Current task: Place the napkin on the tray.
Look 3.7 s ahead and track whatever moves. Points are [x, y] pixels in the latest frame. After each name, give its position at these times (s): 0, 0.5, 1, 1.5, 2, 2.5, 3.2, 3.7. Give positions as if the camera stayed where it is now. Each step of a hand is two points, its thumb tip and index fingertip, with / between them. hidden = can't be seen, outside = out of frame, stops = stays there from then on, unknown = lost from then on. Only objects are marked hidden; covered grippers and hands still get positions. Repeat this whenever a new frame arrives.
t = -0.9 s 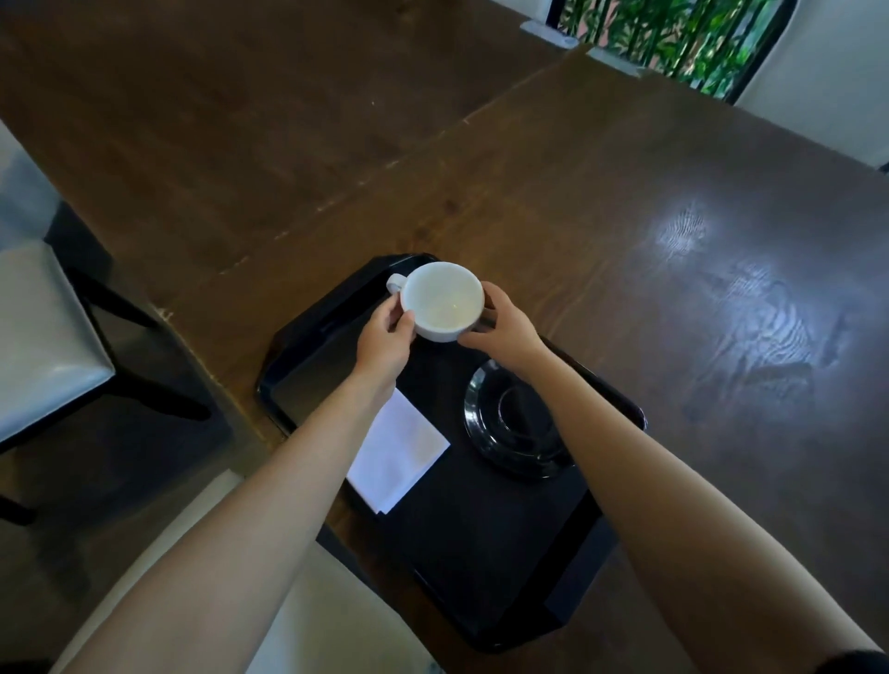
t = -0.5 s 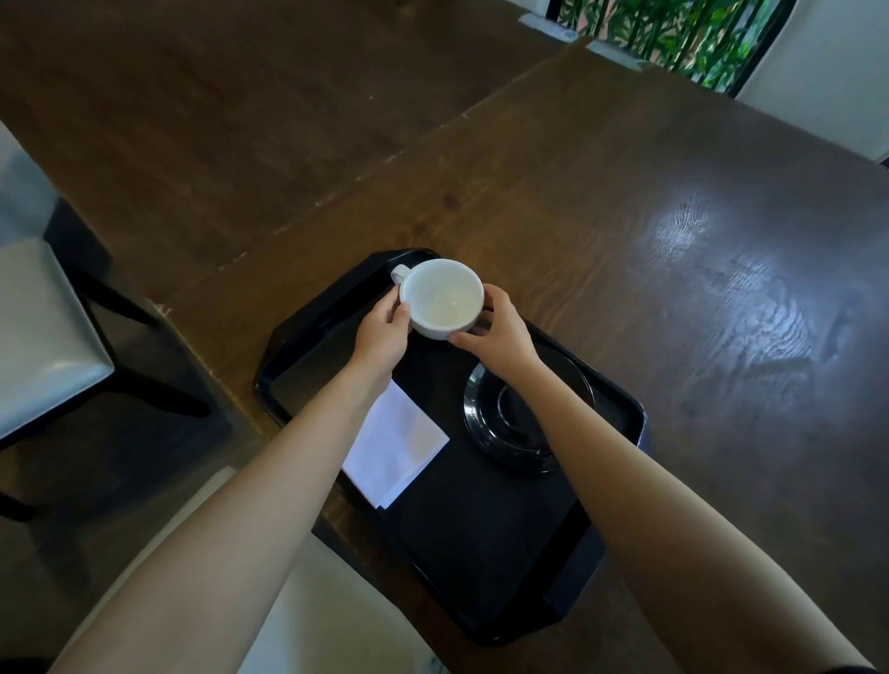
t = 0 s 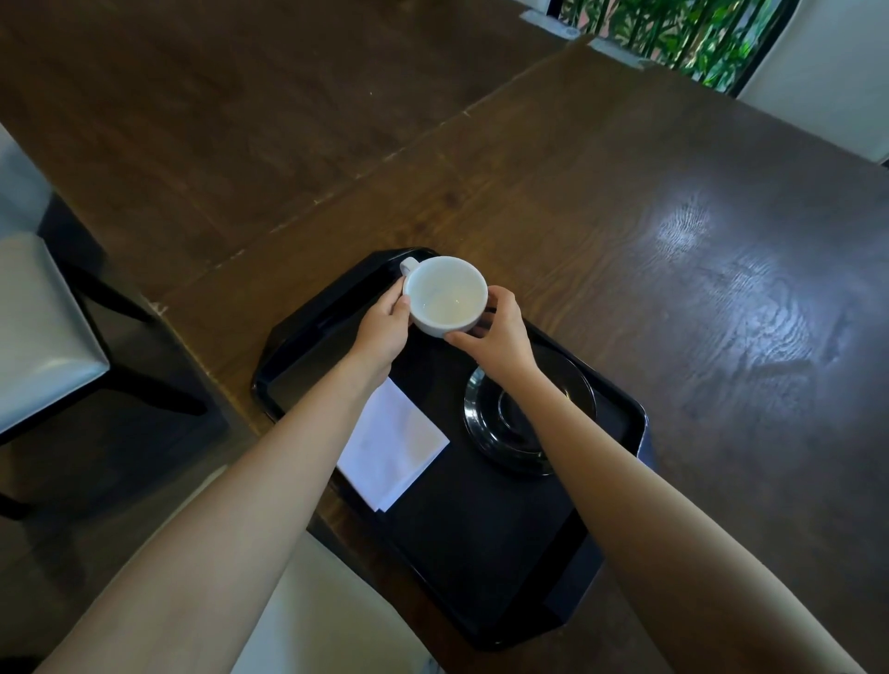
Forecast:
black saucer: [528, 411] [528, 411] [528, 411] [528, 411] [528, 407] [538, 404] [539, 411] [542, 429]
left hand: [407, 293]/[409, 272] [372, 383]/[377, 345] [381, 450]/[375, 401] [395, 454]/[390, 403] [485, 435]/[470, 385] [488, 424]/[476, 374] [404, 460]/[393, 412] [467, 428]/[453, 379]
right hand: [445, 334]/[481, 290] [459, 365]/[470, 326] [395, 490]/[406, 439] [478, 463]/[502, 421] [505, 450]/[583, 395] [523, 443]/[590, 389] [517, 460]/[574, 397] [535, 447]/[576, 372]

